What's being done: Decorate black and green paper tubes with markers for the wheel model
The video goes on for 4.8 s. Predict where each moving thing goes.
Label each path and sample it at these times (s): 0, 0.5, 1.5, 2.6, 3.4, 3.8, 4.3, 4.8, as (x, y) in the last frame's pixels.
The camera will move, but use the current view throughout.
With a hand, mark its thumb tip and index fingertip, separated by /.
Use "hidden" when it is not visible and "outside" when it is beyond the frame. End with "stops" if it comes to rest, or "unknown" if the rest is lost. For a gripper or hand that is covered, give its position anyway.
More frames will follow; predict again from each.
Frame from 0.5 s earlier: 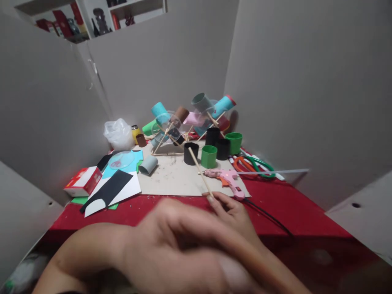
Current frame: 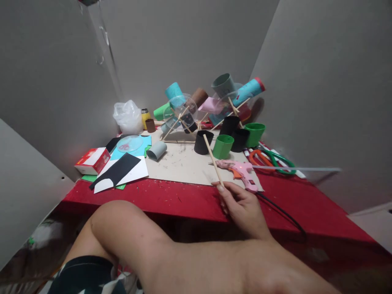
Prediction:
long wooden stick: (213, 160) (212, 154) (213, 160) (187, 166) (179, 168) (175, 165) (175, 164) (178, 167)
right hand: (217, 186)/(213, 186) (215, 183)/(212, 185) (211, 186)/(211, 186) (202, 188)/(195, 187) (192, 183)/(196, 193) (194, 183)/(198, 191) (192, 185)/(199, 195) (194, 188)/(197, 196)

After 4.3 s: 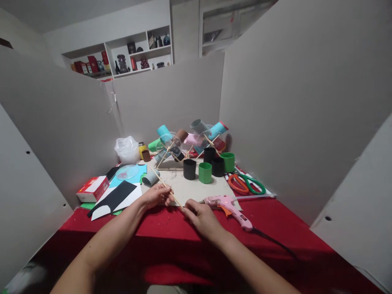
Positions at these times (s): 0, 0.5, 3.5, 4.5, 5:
long wooden stick: (168, 189) (170, 190) (179, 177) stops
gray paper tube: (151, 178) (151, 178) (153, 177) (164, 180) (179, 183)
left hand: (171, 188)/(174, 192) (175, 188)/(173, 195) (148, 183)/(153, 170) (160, 179)/(160, 181) (154, 201)/(158, 187)

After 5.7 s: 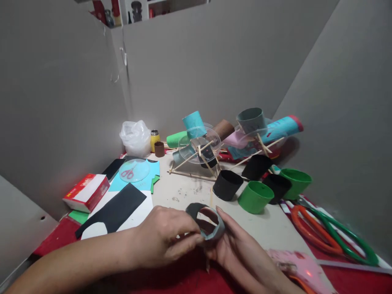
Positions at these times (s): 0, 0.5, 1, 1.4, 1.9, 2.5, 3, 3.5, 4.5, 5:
gray paper tube: (206, 223) (162, 157) (163, 151) (170, 151) stops
black paper tube: (227, 185) (227, 185) (227, 185) (227, 185) (227, 185) (213, 181) (188, 192) (187, 196) (197, 211) (195, 211)
left hand: (204, 236)/(207, 238) (158, 156)/(155, 163) (163, 146)/(161, 144) (163, 148)/(161, 150) (229, 187)/(241, 181) (219, 180)/(209, 185) (196, 191)/(191, 195) (190, 188)/(185, 191) (206, 202)/(193, 170) (209, 214)/(210, 203)

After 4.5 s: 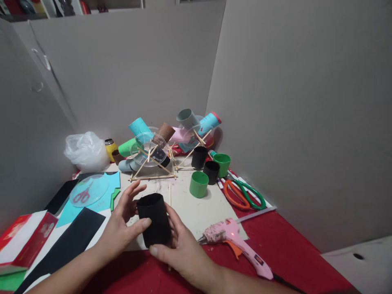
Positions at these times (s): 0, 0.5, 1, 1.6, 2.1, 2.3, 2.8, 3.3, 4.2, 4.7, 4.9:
black paper tube: (154, 220) (153, 221) (149, 208) (144, 202) (148, 205) (149, 205) (149, 207) (152, 208) (148, 203) stops
black paper tube: (211, 171) (211, 171) (211, 171) (211, 171) (211, 171) (211, 172) (197, 159) (183, 172) stops
pink hot glue gun: (230, 232) (230, 232) (230, 232) (230, 232) (230, 232) (230, 232) (230, 232) (230, 232) (232, 233) (231, 231) (232, 219)
green paper tube: (222, 164) (222, 164) (222, 164) (222, 164) (222, 164) (222, 164) (208, 169) (207, 167) (203, 166) stops
left hand: (149, 217)/(142, 183) (153, 228)/(161, 210) (146, 205)/(151, 198) (148, 210)/(146, 191) (151, 215)/(146, 187) (152, 216)/(146, 187) (155, 215)/(150, 189) (154, 218)/(151, 192) (154, 213)/(152, 195) stops
right hand: (151, 253)/(156, 202) (148, 254)/(151, 207) (150, 240)/(155, 200) (224, 196)/(220, 173) (215, 170)/(214, 163) (214, 173)/(214, 169) (205, 163)/(204, 165) (189, 171)/(186, 170) (238, 254)/(249, 253) (244, 249)/(246, 250) (241, 238)/(243, 236)

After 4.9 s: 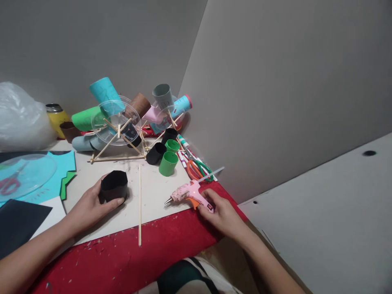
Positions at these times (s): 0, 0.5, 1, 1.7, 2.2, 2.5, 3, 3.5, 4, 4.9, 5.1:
pink hot glue gun: (192, 191) (209, 175) (197, 175) (195, 175) (208, 182) (218, 168) (203, 173) (203, 175) stops
right hand: (199, 205)/(200, 203) (199, 189)/(204, 190) (199, 193)/(192, 187) (203, 195)/(196, 180) (216, 194)/(211, 183) (218, 181)/(218, 171) (207, 177)/(208, 173) (218, 181)/(210, 174) (190, 149)/(192, 148) (181, 152)/(184, 150) (182, 151)/(185, 150)

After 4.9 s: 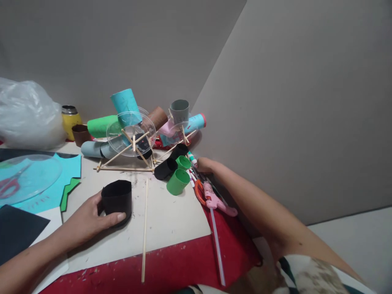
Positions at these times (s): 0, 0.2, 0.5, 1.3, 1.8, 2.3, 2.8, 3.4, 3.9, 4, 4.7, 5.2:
white marker with purple band: hidden hidden (204, 162) (215, 164) (202, 163) (200, 172) (200, 172) hidden hidden hidden hidden hidden
orange-handled scissors: (200, 193) (200, 193) (200, 193) (200, 193) (200, 193) (200, 193) (200, 193) (200, 193) (200, 193) (200, 193) (200, 193) (206, 200)
right hand: (190, 168)/(192, 166) (191, 167)/(193, 166) (196, 157)/(199, 155) (210, 155)/(212, 153) (200, 159)/(203, 155) (208, 174)/(211, 170) (208, 178)/(210, 174) (194, 170)/(196, 166) stops

